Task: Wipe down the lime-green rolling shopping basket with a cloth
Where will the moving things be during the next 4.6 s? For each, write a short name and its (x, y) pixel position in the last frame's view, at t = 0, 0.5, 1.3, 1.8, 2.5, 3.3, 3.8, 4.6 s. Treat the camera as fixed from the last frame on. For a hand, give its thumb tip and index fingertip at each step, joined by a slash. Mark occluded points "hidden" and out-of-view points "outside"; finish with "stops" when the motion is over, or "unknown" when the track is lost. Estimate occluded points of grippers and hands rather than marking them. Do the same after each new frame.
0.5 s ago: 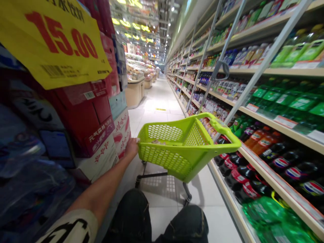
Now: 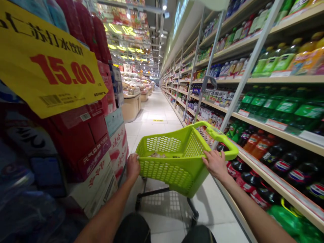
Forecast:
pale patterned cloth: (138, 155) (141, 152) (176, 152) (190, 158) (232, 152) (202, 172) (217, 164) (238, 152)
right hand: (203, 157)/(203, 152) (208, 158)/(208, 151) (212, 162)/(207, 154) (199, 165)/(201, 153) (226, 163)/(218, 154) (209, 168)/(205, 166) (197, 180)/(198, 175) (236, 162)/(236, 150)

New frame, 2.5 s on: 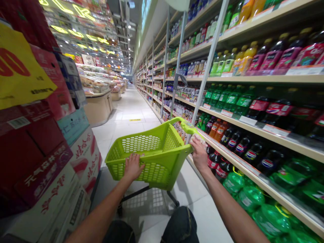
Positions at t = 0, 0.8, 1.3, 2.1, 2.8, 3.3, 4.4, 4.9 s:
lime-green rolling shopping basket: (151, 157) (149, 155) (149, 155) (150, 161) (150, 162) (151, 161) (149, 166) (149, 166)
pale patterned cloth: (197, 139) (175, 161) (187, 151) (201, 139) (169, 169) (142, 169) (122, 185) (114, 187)
left hand: (143, 164)/(141, 155) (172, 164)/(171, 160) unknown
right hand: (194, 149)/(188, 143) (180, 156)/(178, 155) (171, 169)/(173, 165) (201, 147)/(200, 137) (176, 170)/(169, 165) (146, 172)/(140, 166) (125, 182)/(124, 181) (115, 205)/(110, 190)

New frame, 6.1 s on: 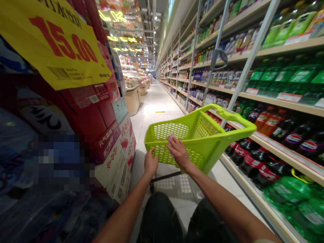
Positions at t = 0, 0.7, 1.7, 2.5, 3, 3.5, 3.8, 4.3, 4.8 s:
pale patterned cloth: (172, 138) (184, 153) (208, 140) (253, 129) (217, 136) (190, 155) (181, 145) (162, 156) (160, 152)
left hand: (156, 157)/(156, 150) (170, 155)/(172, 142) (189, 155)/(191, 141) (190, 156)/(193, 141) (183, 156)/(184, 140) (172, 157)/(173, 142) (165, 156)/(166, 142) (148, 156)/(151, 144) (147, 155)/(149, 142)
right hand: (171, 154)/(167, 151) (186, 160)/(181, 157) (211, 153)/(204, 149) (251, 141)/(246, 129) (220, 148)/(213, 143) (194, 159)/(187, 155) (183, 155)/(177, 151) (160, 161)/(157, 160) (161, 159)/(157, 157)

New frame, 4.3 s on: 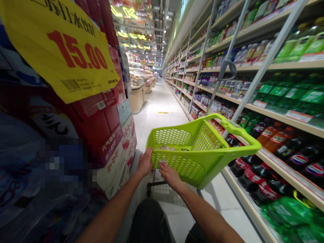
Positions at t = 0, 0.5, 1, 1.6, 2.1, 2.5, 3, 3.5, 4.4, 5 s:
lime-green rolling shopping basket: (191, 151) (192, 151) (191, 148) (189, 148) (189, 148) (189, 148) (188, 149) (190, 149) (194, 147) (194, 144)
pale patterned cloth: (163, 163) (160, 160) (183, 148) (197, 164) (217, 160) (227, 157) (236, 139) (237, 139) (207, 143) (182, 153)
left hand: (149, 161)/(153, 149) (147, 161)/(151, 147) (166, 162)/(173, 150) (181, 164)/(187, 152) (190, 164)/(197, 152) (190, 164)/(197, 151) (184, 163)/(189, 149) (182, 165)/(186, 150) (169, 165)/(171, 150) (172, 172)/(174, 155)
right hand: (160, 168)/(157, 167) (161, 166)/(157, 165) (185, 163)/(179, 158) (200, 169)/(193, 164) (226, 170)/(216, 163) (239, 167)/(229, 160) (238, 152)/(230, 147) (236, 150)/(228, 142) (206, 152)/(200, 144) (187, 164)/(181, 157)

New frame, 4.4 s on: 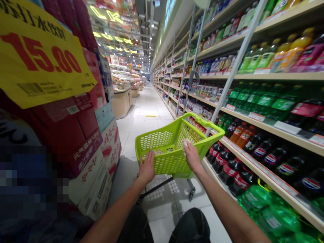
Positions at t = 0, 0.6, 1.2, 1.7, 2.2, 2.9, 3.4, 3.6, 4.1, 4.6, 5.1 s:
lime-green rolling shopping basket: (175, 148) (175, 146) (178, 145) (179, 145) (182, 145) stops
pale patterned cloth: (186, 144) (164, 155) (182, 160) (188, 167) (181, 167) (181, 161) (176, 176) (179, 164) (188, 178) (193, 182) (202, 170)
left hand: (151, 168)/(153, 153) (154, 175)/(156, 158) (161, 171)/(166, 159) (159, 168)/(165, 157) (175, 173)/(182, 163) (163, 171)/(170, 158) (161, 173)/(167, 159) (164, 174)/(171, 161) (174, 179)/(181, 167) (172, 180)/(181, 169) (166, 173)/(173, 161)
right hand: (186, 153)/(180, 145) (169, 165)/(162, 159) (181, 172)/(176, 161) (197, 178)/(192, 165) (180, 168)/(179, 162) (183, 170)/(178, 165) (178, 179)/(172, 174) (179, 177)/(174, 172) (188, 183)/(183, 180) (197, 185)/(190, 181) (206, 178)/(200, 170)

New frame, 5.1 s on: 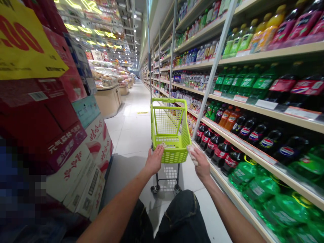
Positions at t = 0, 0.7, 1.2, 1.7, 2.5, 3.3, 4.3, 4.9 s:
lime-green rolling shopping basket: (170, 134) (169, 134) (169, 134) (170, 134) (170, 134) (166, 137) (152, 140) (146, 142)
pale patterned cloth: (192, 153) (176, 149) (169, 151) (164, 152) (191, 145) (179, 152) (190, 151) (176, 147)
left hand: (156, 160)/(163, 149) (158, 163)/(164, 151) (156, 164)/(161, 151) (157, 161)/(162, 151) (153, 159)/(160, 148) (159, 160)/(162, 158) (154, 157)/(160, 143) (152, 158)/(157, 143)
right hand: (196, 160)/(190, 153) (179, 156)/(173, 151) (174, 159)/(168, 154) (170, 159)/(164, 155) (194, 156)/(187, 147) (184, 159)/(179, 152) (192, 163)/(187, 151) (178, 160)/(174, 146)

